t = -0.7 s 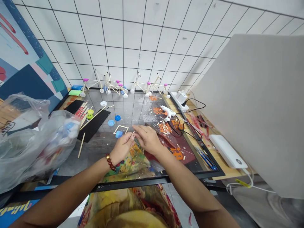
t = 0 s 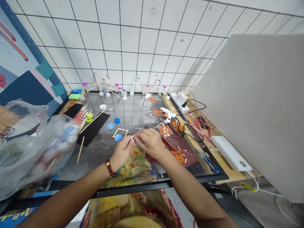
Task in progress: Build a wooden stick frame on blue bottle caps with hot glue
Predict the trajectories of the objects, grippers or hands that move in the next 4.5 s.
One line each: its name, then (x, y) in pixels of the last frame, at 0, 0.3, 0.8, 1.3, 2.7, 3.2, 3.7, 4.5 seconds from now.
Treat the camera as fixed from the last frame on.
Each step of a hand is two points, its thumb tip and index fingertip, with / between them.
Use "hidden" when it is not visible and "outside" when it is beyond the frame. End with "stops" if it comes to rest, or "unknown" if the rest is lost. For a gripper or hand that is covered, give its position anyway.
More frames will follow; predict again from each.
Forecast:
pair of short wooden sticks: (133, 137) (134, 137) (132, 137) (133, 136) (136, 136) (136, 138) (139, 134) (143, 135)
left hand: (136, 140)/(137, 143) (137, 140)/(137, 144) (136, 136)/(135, 142) (137, 138)/(135, 143) (138, 140)/(138, 141) (140, 140)/(140, 142) (129, 128)/(129, 133) (111, 87)/(111, 87)
right hand: (136, 136)/(135, 137) (137, 136)/(138, 139) (138, 137)/(138, 140) (133, 136)/(131, 138) (135, 132)/(136, 133) (136, 132)/(136, 132) (141, 127)/(138, 133) (144, 126)/(141, 135)

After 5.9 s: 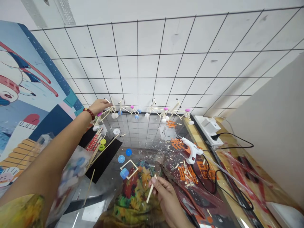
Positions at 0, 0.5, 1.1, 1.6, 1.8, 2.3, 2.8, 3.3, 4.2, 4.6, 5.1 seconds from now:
pair of short wooden sticks: (151, 190) (151, 189) (151, 189) (150, 190) (151, 189) (150, 189) (159, 185) (155, 187) (153, 191) (153, 193) (149, 188)
right hand: (152, 178)/(149, 186) (153, 177)/(149, 185) (152, 177)/(149, 186) (151, 177)/(148, 186) (151, 177)/(148, 186) (151, 177)/(148, 187) (159, 183)/(157, 187) (156, 178)/(152, 178) (152, 179)/(151, 176) (152, 181)/(151, 181) (184, 208)/(189, 205)

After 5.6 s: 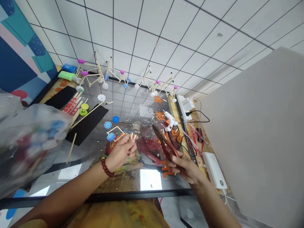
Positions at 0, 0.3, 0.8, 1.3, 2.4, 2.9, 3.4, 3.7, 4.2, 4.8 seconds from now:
pair of short wooden sticks: (133, 137) (132, 143) (132, 146) (132, 148) (135, 144) (132, 148) (133, 144) (133, 143) (133, 143) (132, 141)
red-handled pliers: (165, 144) (155, 152) (154, 155) (153, 159) (153, 159) (153, 159) (153, 158) (152, 157) (151, 156) (151, 153)
left hand: (138, 139)/(138, 140) (137, 139)/(137, 141) (140, 141)/(139, 143) (141, 143)/(140, 146) (138, 147)/(136, 154) (141, 144)/(138, 149) (141, 144)/(139, 149) (141, 144)/(139, 150) (140, 145)/(138, 150) (140, 142)/(137, 148)
right hand: (170, 156)/(169, 160) (162, 170)/(154, 162) (160, 174)/(150, 162) (162, 176)/(152, 163) (162, 180)/(151, 161) (160, 174)/(150, 163) (162, 172)/(155, 155) (156, 169)/(150, 156) (159, 165)/(150, 153) (160, 167)/(150, 148)

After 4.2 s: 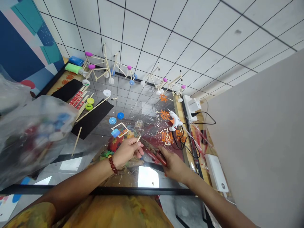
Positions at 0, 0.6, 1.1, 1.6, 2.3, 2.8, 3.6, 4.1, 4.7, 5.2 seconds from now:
pair of short wooden sticks: (138, 141) (137, 138) (138, 139) (139, 141) (141, 136) (145, 145) (146, 144) (147, 144) (147, 143) (141, 139)
red-handled pliers: (155, 154) (156, 151) (156, 154) (156, 155) (166, 158) (167, 155) (167, 145) (164, 144) (162, 140) (162, 150)
left hand: (144, 143)/(142, 148) (146, 140)/(142, 146) (145, 141)/(143, 146) (145, 144)/(143, 149) (149, 140)/(146, 144) (151, 141)/(153, 142) (148, 137)/(149, 132) (150, 140)/(151, 135) (152, 143)/(153, 138) (147, 140)/(148, 136)
right hand: (162, 164)/(154, 151) (163, 166)/(154, 146) (163, 168)/(153, 150) (164, 167)/(155, 152) (169, 175)/(159, 155) (169, 171)/(165, 143) (152, 165)/(166, 138) (147, 161)/(163, 137) (148, 155)/(161, 136) (168, 175)/(165, 160)

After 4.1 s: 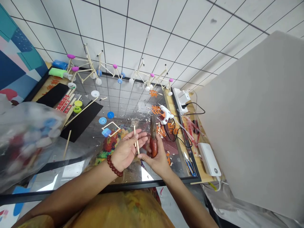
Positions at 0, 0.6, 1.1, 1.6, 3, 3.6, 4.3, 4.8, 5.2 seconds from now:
pair of short wooden sticks: (136, 140) (137, 138) (131, 136) (132, 138) (134, 139) (132, 139) (130, 129) (128, 131) (127, 137)
red-handled pliers: (153, 137) (151, 134) (151, 144) (151, 146) (151, 150) (148, 147) (154, 144) (155, 138) (147, 142)
left hand: (139, 135)/(140, 130) (141, 138)/(142, 133) (136, 136)/(137, 132) (139, 139)/(139, 138) (138, 138)/(138, 143) (135, 137)/(136, 143) (132, 130)/(134, 135) (131, 130)/(133, 133) (131, 132)/(131, 132)
right hand: (138, 156)/(152, 131) (138, 150)/(150, 131) (158, 166)/(153, 153) (158, 167)/(150, 155) (160, 162)/(153, 154) (153, 156)/(148, 150) (154, 157)/(148, 144) (156, 147)/(157, 134) (142, 153)/(146, 137)

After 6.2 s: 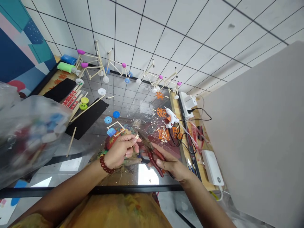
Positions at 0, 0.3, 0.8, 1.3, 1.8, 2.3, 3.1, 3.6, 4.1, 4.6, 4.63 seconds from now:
pair of short wooden sticks: (136, 138) (136, 138) (137, 135) (140, 130) (138, 130) (138, 130) (137, 131) (137, 132) (136, 133) (136, 124) (137, 124)
red-handled pliers: (151, 151) (153, 154) (149, 151) (153, 146) (153, 144) (153, 144) (151, 143) (151, 143) (150, 144) (156, 129) (156, 130)
left hand: (140, 139)/(140, 142) (140, 139)/(140, 142) (140, 137)/(140, 140) (142, 133)/(141, 137) (140, 134)/(140, 138) (140, 132)/(141, 138) (140, 132)/(140, 137) (140, 133)/(140, 137) (138, 133)/(138, 138) (141, 126)/(141, 128) (141, 125)/(141, 128)
right hand: (157, 161)/(147, 143) (162, 155)/(150, 145) (160, 169)/(146, 142) (158, 162)/(150, 138) (160, 159)/(149, 138) (158, 156)/(149, 135) (153, 159)/(145, 138) (154, 156)/(146, 137) (152, 151)/(145, 136) (157, 138)/(156, 124) (157, 139)/(156, 125)

